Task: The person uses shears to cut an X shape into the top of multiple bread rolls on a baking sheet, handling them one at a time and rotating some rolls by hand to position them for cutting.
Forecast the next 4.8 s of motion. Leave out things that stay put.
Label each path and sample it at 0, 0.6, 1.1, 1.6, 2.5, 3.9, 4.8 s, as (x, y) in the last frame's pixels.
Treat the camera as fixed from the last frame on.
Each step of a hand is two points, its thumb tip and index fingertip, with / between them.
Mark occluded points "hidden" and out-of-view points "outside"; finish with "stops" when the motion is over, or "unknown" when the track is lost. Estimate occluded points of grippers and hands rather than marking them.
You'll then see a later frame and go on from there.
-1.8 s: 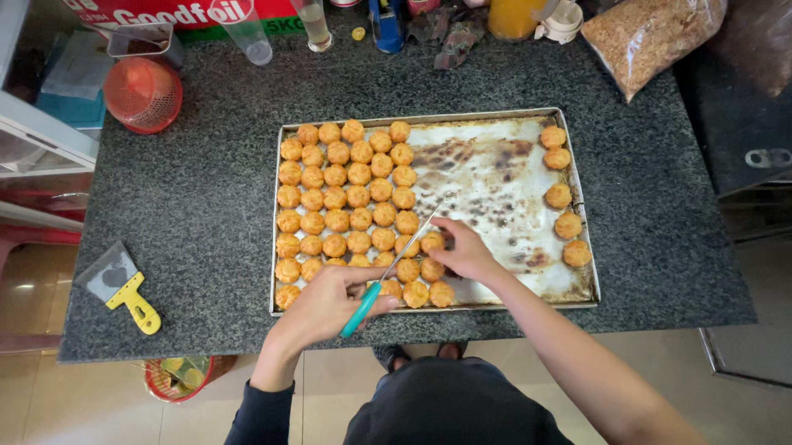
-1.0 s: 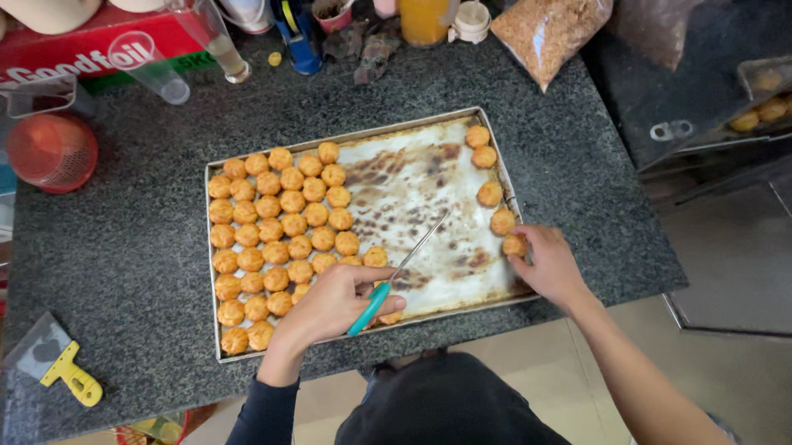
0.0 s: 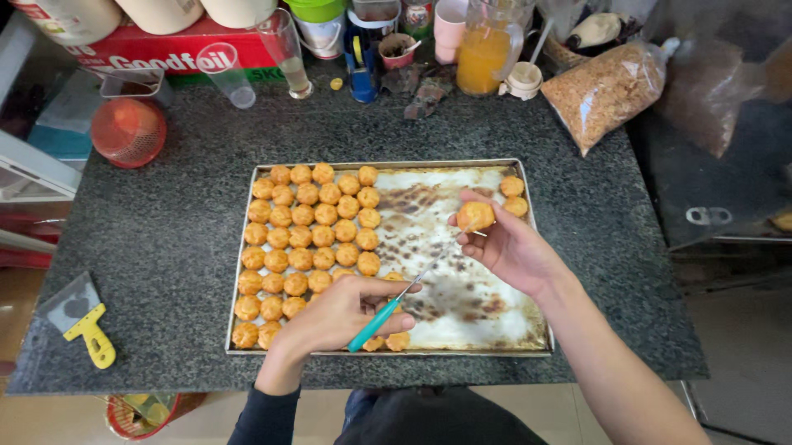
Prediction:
teal-handled shears: (402, 295) (354, 274) (351, 270) (348, 274) (346, 273) (340, 271) (399, 266)
small golden bread roll: (475, 216) (410, 201) (390, 216) (396, 218) (400, 217) (390, 261) (390, 261)
small golden bread roll: (521, 272) (521, 272) (521, 272) (521, 272) (521, 272) (521, 272) (513, 248)
left hand: (410, 326)/(416, 294) (355, 307)/(364, 276) (350, 303)/(355, 271) (345, 308)/(354, 276) (346, 305)/(357, 274) (344, 295)/(347, 274) (400, 291)/(399, 269)
right hand: (496, 201)/(463, 196) (446, 192)/(421, 185) (423, 208)/(400, 202) (424, 206)/(400, 203) (426, 203)/(397, 203) (423, 254)/(430, 234) (508, 255)/(517, 237)

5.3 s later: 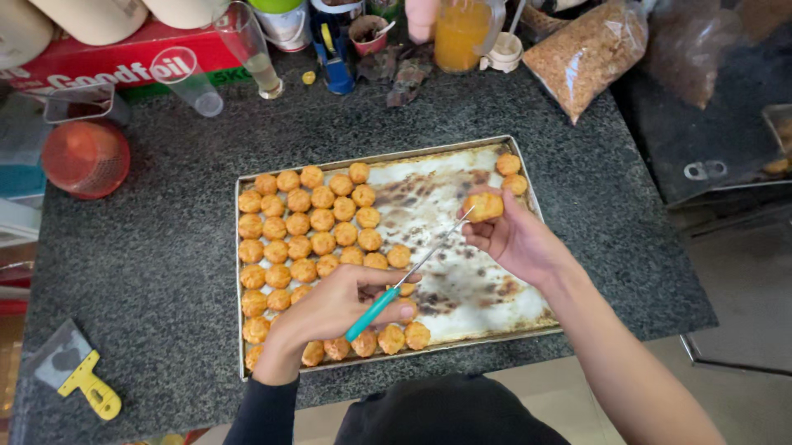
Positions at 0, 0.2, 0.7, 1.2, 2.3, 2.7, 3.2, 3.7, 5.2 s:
teal-handled shears: (402, 281) (397, 287) (386, 285) (390, 283) (389, 283) (374, 273) (347, 271) (359, 265) (396, 268)
small golden bread roll: (483, 206) (470, 208) (456, 213) (449, 220) (444, 224) (445, 218) (402, 223) (393, 230) (393, 230)
small golden bread roll: (520, 221) (520, 221) (520, 221) (520, 221) (520, 221) (520, 221) (520, 221) (520, 221) (469, 190)
left hand: (410, 315)/(416, 286) (403, 324)/(407, 290) (390, 319)/(391, 284) (395, 319)/(393, 282) (393, 319)/(396, 282) (387, 303)/(391, 270) (360, 296)/(361, 270) (372, 291)/(367, 266) (407, 303)/(410, 267)
right hand: (509, 188)/(473, 192) (498, 185)/(461, 192) (477, 195)/(448, 192) (465, 203)/(435, 204) (461, 205)/(428, 206) (457, 203)/(430, 195) (399, 229)/(400, 213) (444, 220)/(449, 195) (495, 170)/(458, 171)

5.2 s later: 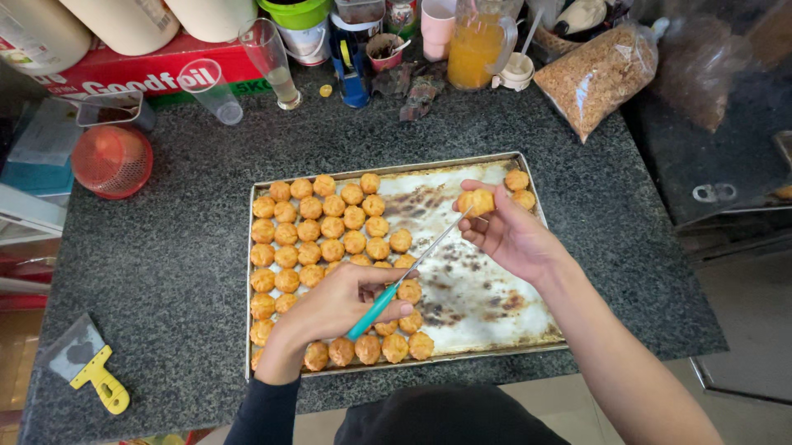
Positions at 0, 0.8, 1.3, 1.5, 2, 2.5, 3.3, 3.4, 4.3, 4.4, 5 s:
teal-handled shears: (402, 277) (403, 281) (401, 281) (397, 280) (376, 261) (347, 254) (397, 235) (400, 237) (390, 265) stops
small golden bread roll: (475, 203) (459, 223) (455, 223) (451, 223) (444, 209) (403, 210) (397, 216) stops
small golden bread roll: (523, 199) (523, 199) (523, 199) (523, 199) (523, 199) (523, 199) (522, 197) (523, 197) (458, 189) (458, 190) (445, 209)
left hand: (412, 311)/(416, 277) (406, 316)/(409, 279) (404, 316)/(404, 280) (402, 314)/(403, 279) (388, 289)/(390, 261) (358, 280)/(358, 259) (405, 259)/(398, 240) (408, 260)/(403, 240) (398, 295)/(404, 271) (394, 298)/(399, 275) (394, 300)/(394, 276)
right hand: (502, 184)/(466, 185) (477, 206)/(445, 207) (472, 204)/(441, 209) (469, 204)/(438, 208) (460, 198)/(438, 196) (398, 215)/(403, 201) (528, 214)/(526, 190) (527, 210)/(527, 187) (477, 183)/(448, 178) (477, 183)/(448, 177) (461, 198)/(431, 193)

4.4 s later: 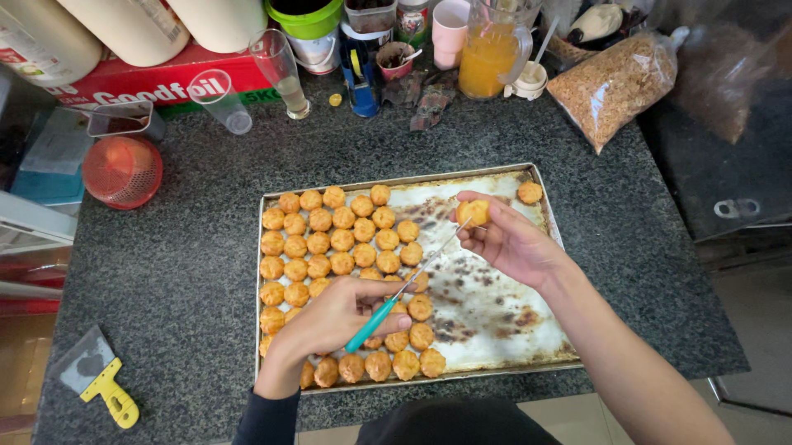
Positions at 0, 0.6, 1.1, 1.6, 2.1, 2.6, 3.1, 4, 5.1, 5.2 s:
teal-handled shears: (402, 290) (404, 294) (404, 289) (404, 289) (384, 276) (355, 272) (382, 259) (391, 267) (385, 292) (385, 292)
small golden bread roll: (473, 213) (461, 233) (457, 233) (458, 231) (448, 217) (407, 205) stops
small golden bread roll: (530, 192) (530, 192) (530, 192) (530, 192) (530, 192) (530, 192) (514, 188) (477, 181) (452, 214) (451, 214)
left hand: (407, 324)/(411, 298) (408, 326)/(407, 298) (409, 324)/(410, 291) (409, 324)/(410, 292) (397, 307)/(398, 276) (368, 296)/(364, 272) (392, 282)/(388, 260) (404, 294)/(404, 267) (391, 329)/(393, 292) (390, 327)/(389, 291)
right hand: (492, 204)/(461, 196) (476, 219)/(445, 213) (471, 214)/(438, 215) (471, 210)/(438, 215) (462, 212)/(444, 201) (406, 214)/(408, 199) (496, 191)/(503, 173) (497, 170)/(466, 160) (471, 195)/(437, 192) (468, 196)/(436, 194)

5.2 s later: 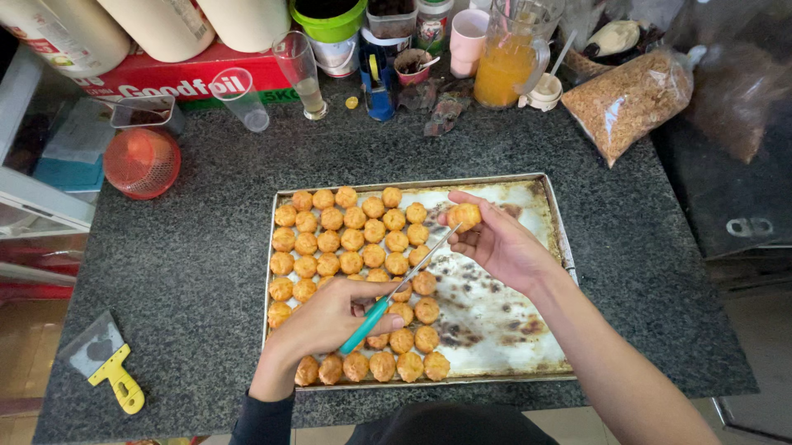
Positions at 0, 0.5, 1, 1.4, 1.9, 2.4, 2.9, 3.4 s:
teal-handled shears: (397, 289) (400, 287) (400, 287) (402, 287) (395, 279) (363, 267) (335, 273) (249, 300)
small golden bread roll: (464, 216) (459, 224) (452, 231) (454, 231) (463, 224) (436, 189) (417, 193) (376, 194)
left hand: (401, 324)/(401, 289) (408, 322)/(405, 285) (407, 322)/(404, 287) (406, 322)/(405, 286) (406, 309)/(408, 279) (376, 290)/(369, 266) (347, 293)/(337, 276) (266, 318)/(238, 299)
right hand: (483, 199)/(451, 196) (472, 206)/(443, 206) (467, 210)/(434, 212) (467, 213)/(436, 212) (474, 211)/(447, 203) (431, 190)/(436, 176) (417, 198)/(426, 169) (383, 187)/(385, 173)

